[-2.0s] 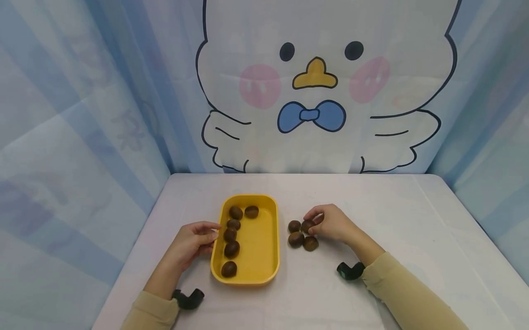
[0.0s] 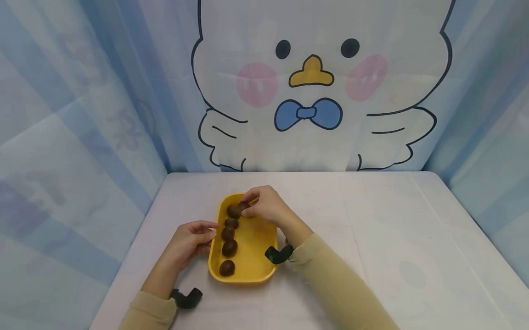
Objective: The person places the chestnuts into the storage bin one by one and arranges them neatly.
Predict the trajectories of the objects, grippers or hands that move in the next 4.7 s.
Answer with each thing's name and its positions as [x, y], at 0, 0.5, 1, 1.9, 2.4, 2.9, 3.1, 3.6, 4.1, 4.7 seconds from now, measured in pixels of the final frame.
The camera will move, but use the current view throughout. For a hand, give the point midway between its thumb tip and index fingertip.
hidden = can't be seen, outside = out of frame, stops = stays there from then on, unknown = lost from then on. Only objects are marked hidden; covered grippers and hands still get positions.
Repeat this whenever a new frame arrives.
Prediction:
brown chestnut: [244, 208] [240, 214] [243, 219] [246, 223] stops
right hand: [243, 208] [242, 214] [244, 220] [247, 215] [255, 208] [273, 205] [281, 207] [301, 218] [308, 234] [307, 239]

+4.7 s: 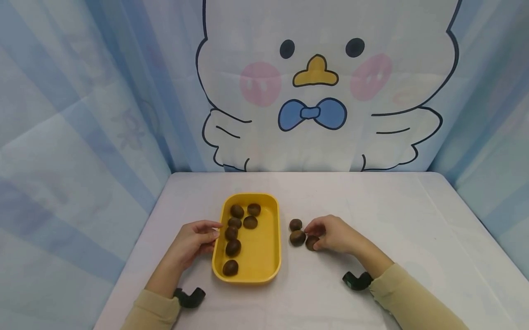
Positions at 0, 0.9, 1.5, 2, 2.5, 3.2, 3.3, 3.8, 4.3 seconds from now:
brown chestnut: [312, 243] [313, 234] [303, 225] [276, 219] [253, 216] [241, 222] [242, 222] [243, 226] [243, 230]
right hand: [311, 240] [312, 231] [301, 223] [276, 218] [252, 214] [241, 221] [242, 221] [244, 227] [244, 230]

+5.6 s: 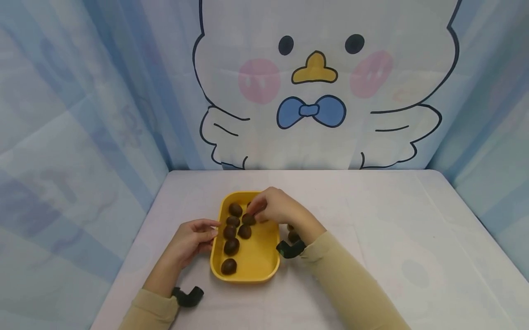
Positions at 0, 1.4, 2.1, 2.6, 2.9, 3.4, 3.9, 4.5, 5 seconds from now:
brown chestnut: [291, 226] [291, 226] [294, 223] [294, 223] [294, 223] [295, 217] [283, 215] [260, 224] [247, 232]
right hand: [254, 215] [299, 213] [292, 220] [292, 220] [293, 221] [294, 215] [282, 214] [259, 223] [248, 232]

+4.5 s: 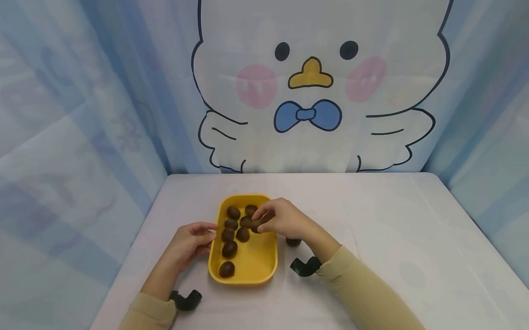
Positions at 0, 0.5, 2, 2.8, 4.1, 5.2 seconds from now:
brown chestnut: [257, 225] [245, 234] [244, 246] stops
brown chestnut: [293, 241] [293, 241] [293, 241] [293, 241] [291, 230] [247, 223]
right hand: [257, 225] [245, 235] [245, 238] [279, 219] [291, 229] [247, 223]

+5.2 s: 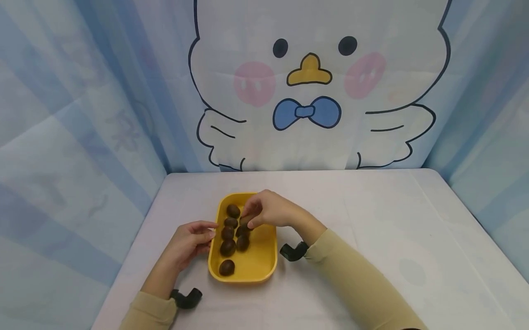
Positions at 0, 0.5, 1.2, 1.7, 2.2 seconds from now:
brown chestnut: [246, 222] [238, 236] [242, 256] stops
right hand: [247, 222] [240, 235] [241, 255] [243, 255] [244, 244]

